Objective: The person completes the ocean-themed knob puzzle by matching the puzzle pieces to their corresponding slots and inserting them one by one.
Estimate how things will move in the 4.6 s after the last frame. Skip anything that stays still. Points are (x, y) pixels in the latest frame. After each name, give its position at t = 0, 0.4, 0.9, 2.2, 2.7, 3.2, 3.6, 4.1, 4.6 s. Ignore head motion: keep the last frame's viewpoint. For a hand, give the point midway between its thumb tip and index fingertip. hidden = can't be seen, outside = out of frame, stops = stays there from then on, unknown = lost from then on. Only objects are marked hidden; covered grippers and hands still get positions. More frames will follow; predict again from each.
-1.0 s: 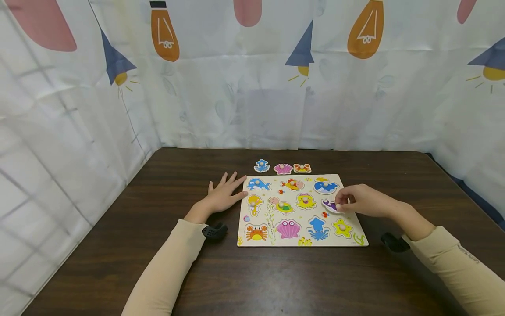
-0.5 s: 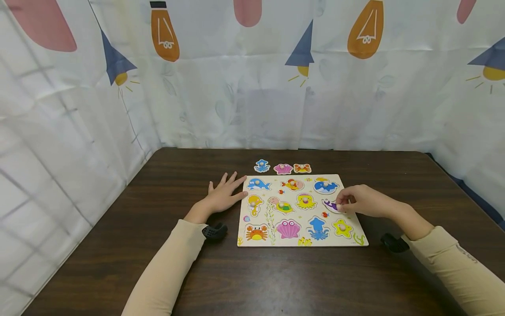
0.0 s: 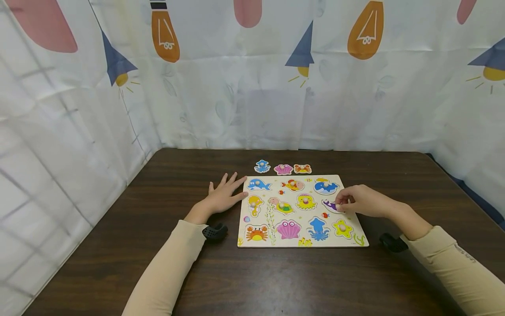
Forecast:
right hand: (332, 211) (331, 211) (331, 210) (320, 185) (319, 187) (318, 188) (318, 183) (311, 169) (299, 168)

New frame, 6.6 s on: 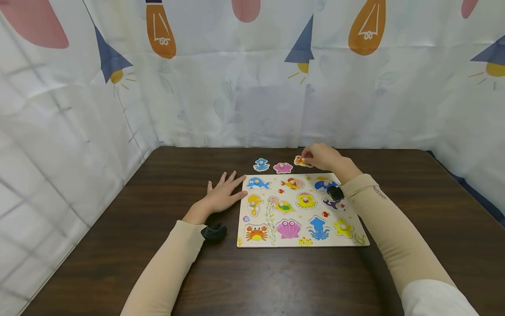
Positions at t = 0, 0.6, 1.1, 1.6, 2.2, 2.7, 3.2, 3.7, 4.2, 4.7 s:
orange crab puzzle piece: (303, 161) (299, 167) (292, 182) (277, 200) (259, 227) (257, 230) stops
right hand: (296, 162) (292, 169) (285, 184) (270, 204) (252, 230) (249, 234) (246, 234) (246, 235) (246, 236) (252, 221)

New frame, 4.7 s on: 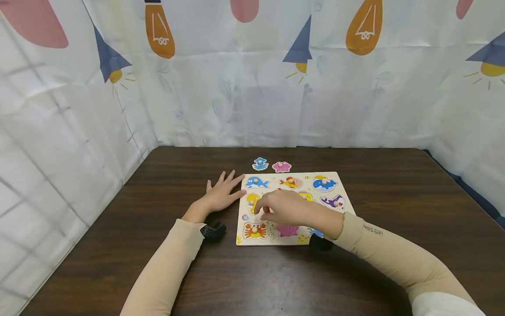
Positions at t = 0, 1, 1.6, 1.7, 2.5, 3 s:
right hand: (251, 220) (280, 162) (274, 165) (273, 164) (274, 163) (280, 162)

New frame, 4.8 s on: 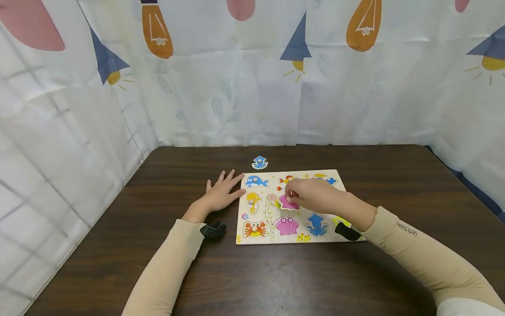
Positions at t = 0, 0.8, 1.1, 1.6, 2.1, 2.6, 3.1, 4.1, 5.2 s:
pink shell puzzle piece: hidden (287, 223) (287, 224) (286, 225) (287, 225) (288, 225) (287, 224) (298, 219) (289, 224)

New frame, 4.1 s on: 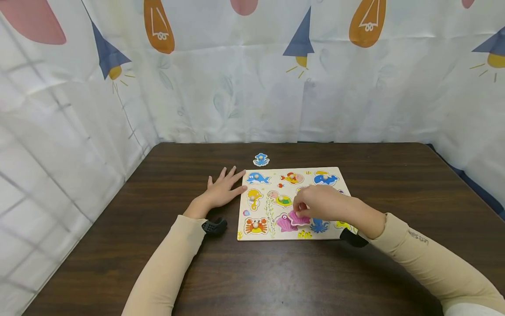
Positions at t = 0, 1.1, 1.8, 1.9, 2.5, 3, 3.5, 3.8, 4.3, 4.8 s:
pink shell puzzle piece: (300, 217) (290, 222) stops
right hand: (291, 218) (282, 224) (280, 227) (280, 226) (279, 227) (278, 225) (278, 225) (280, 225) (278, 224) (283, 189)

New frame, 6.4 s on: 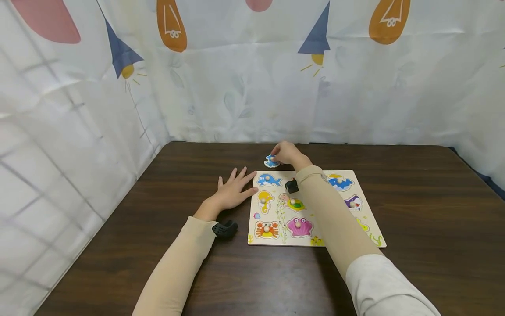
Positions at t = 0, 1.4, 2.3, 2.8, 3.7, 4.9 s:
blue squid puzzle piece: hidden (290, 159) (315, 185) (328, 203) (334, 228) (334, 229)

